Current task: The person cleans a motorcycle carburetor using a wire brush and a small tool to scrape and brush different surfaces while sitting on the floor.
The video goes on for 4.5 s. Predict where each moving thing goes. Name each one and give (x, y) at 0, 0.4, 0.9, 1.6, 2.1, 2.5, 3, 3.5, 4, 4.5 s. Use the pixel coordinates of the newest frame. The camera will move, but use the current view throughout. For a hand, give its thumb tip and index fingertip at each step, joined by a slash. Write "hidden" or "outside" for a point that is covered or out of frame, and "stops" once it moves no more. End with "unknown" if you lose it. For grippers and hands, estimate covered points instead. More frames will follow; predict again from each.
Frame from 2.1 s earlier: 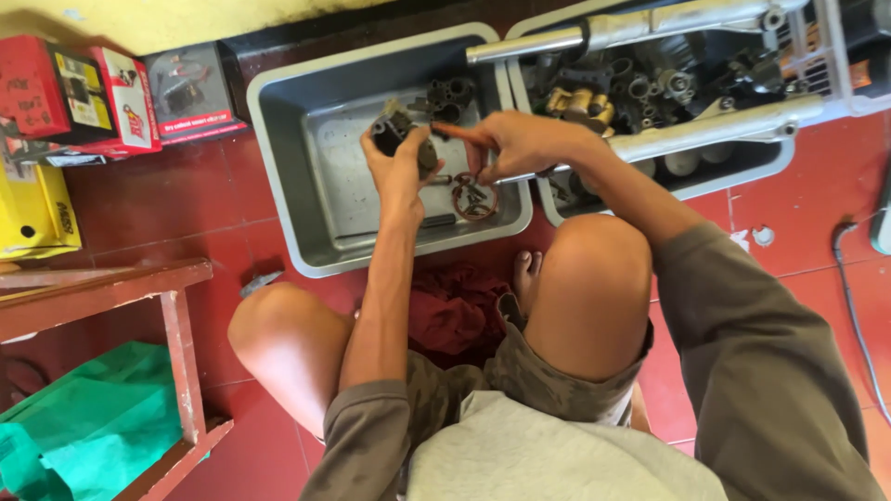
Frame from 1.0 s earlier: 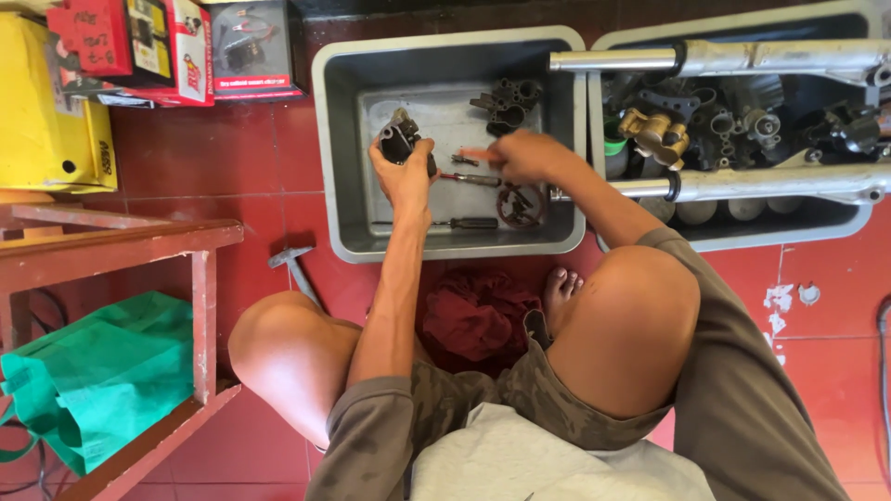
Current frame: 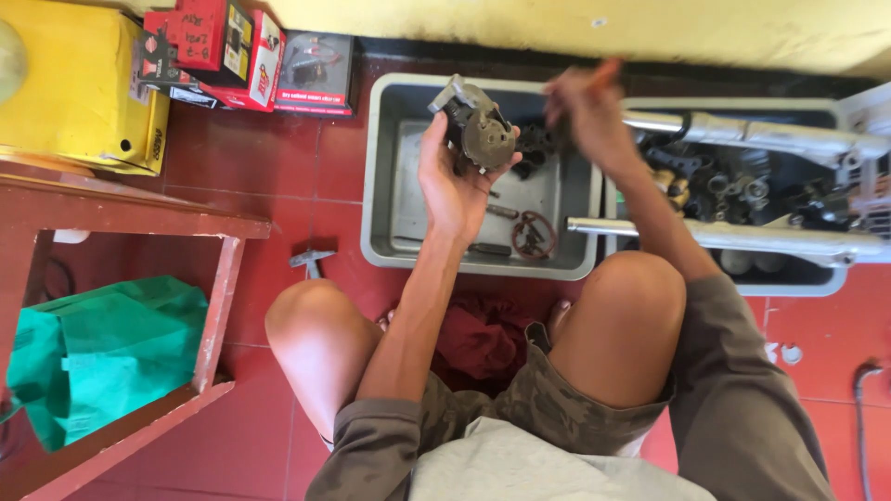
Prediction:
orange-handled brush: (585, 95) (587, 101) (633, 142) (623, 159) (635, 147) (638, 137) (591, 102) (565, 121) (518, 179) (558, 148)
rounded grey metal housing: (476, 128) (497, 133) (488, 152) (496, 161) (474, 137) (486, 145) (497, 145) (495, 151) (479, 135) (478, 142)
left hand: (446, 115)/(477, 104) (455, 115)/(489, 98) (450, 125)/(493, 101) (467, 131)/(504, 101) (462, 121)/(458, 89) (449, 123)/(454, 99) (466, 124)/(474, 83) (476, 125)/(488, 102) (442, 111)/(452, 89) (430, 119)/(451, 79)
right hand: (565, 82)/(552, 102) (536, 74)/(512, 105) (556, 101)/(533, 117) (565, 127)/(560, 156) (576, 97)/(560, 120) (581, 103)/(568, 119) (578, 79)/(566, 94) (527, 114)/(530, 130) (478, 183)/(486, 171) (517, 144)/(527, 131)

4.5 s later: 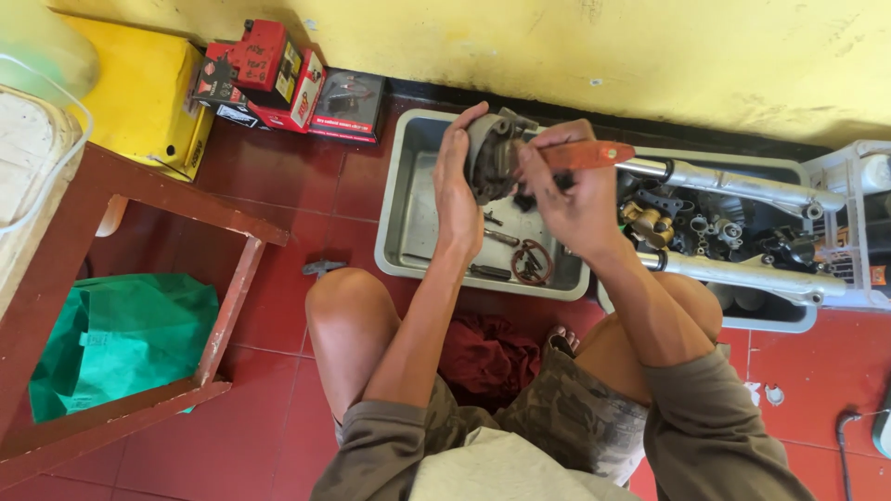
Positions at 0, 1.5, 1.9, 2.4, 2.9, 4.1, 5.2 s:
orange-handled brush: (560, 156) (533, 212) (563, 155) (573, 152) (590, 143) (577, 171) (551, 191)
rounded grey metal housing: (494, 153) (462, 131) (503, 139) (505, 141) (508, 139) (490, 141) (472, 141)
left hand: (457, 130)/(476, 102) (433, 128)/(438, 106) (518, 170)/(496, 113) (536, 162)/(496, 109) (539, 159)/(494, 106) (461, 134)/(458, 103) (438, 135)/(472, 127)
right hand: (527, 151)/(536, 141) (507, 200)/(487, 201) (538, 142)/(526, 127) (544, 143)/(530, 132) (571, 128)/(555, 120) (552, 170)/(534, 172) (536, 173)/(516, 177)

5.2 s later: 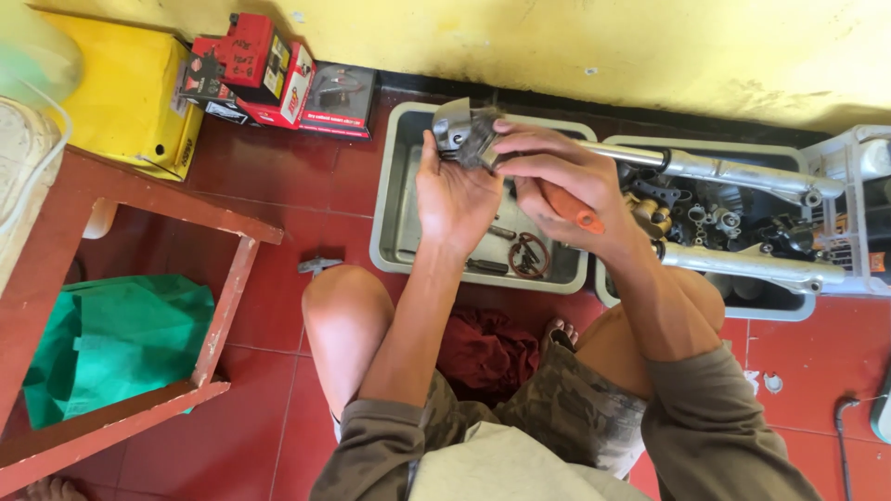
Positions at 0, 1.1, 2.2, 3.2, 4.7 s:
orange-handled brush: (543, 188) (751, 184) (605, 158) (530, 185) (622, 132)
rounded grey metal housing: (464, 135) (691, 167) hidden (700, 211) (700, 211)
dark carburetor body with open bores: (530, 183) (530, 183) hidden (530, 172) (477, 102)
left hand: (429, 130)/(463, 121) (710, 144)/(725, 169) (577, 192)/(578, 181) (476, 172)/(470, 147) (445, 73)/(505, 22)
right hand: (528, 169)/(507, 174) (732, 177)/(774, 207) (595, 169)/(592, 161) (521, 189)/(524, 188) (724, 152)/(605, 135)

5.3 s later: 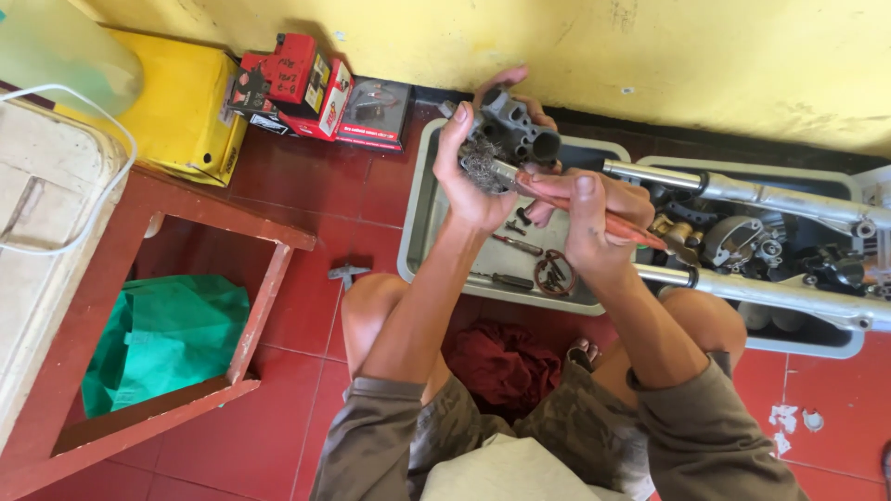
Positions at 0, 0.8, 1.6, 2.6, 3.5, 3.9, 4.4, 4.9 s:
orange-handled brush: (564, 199) (626, 186) (648, 169) (627, 183) (679, 166) (671, 142) (681, 146) (647, 166)
dark carburetor body with open bores: (507, 141) (503, 145) (521, 130) (543, 150) (540, 151) (528, 145) (525, 146) (519, 159)
left hand: (462, 107)/(519, 74) (483, 124)/(522, 76) (544, 176)/(526, 73) (576, 176)/(537, 79) (562, 175)/(536, 82) (550, 165)/(520, 77) (543, 160)/(520, 72) (511, 165)/(513, 52)
right hand: (577, 181)/(536, 188) (677, 168)/(626, 165) (668, 156)/(633, 148) (627, 153)/(605, 179) (694, 128)/(662, 150) (645, 133)/(636, 116) (667, 117)/(649, 122) (638, 141)/(631, 138)

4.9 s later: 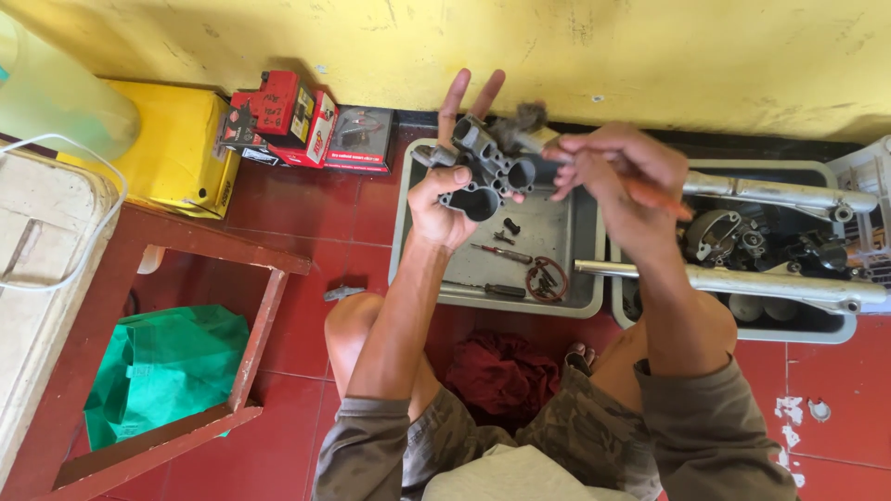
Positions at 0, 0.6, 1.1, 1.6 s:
orange-handled brush: (599, 167) (563, 174) (563, 171) (536, 174)
dark carburetor body with open bores: (480, 170) (471, 147) stops
left hand: (470, 175)/(467, 72) (448, 128)/(466, 91) (448, 121)/(461, 93) (446, 119)/(456, 94)
right hand: (588, 145)/(580, 142) (541, 158)/(540, 147) (546, 167)/(534, 142) (523, 164)/(513, 147)

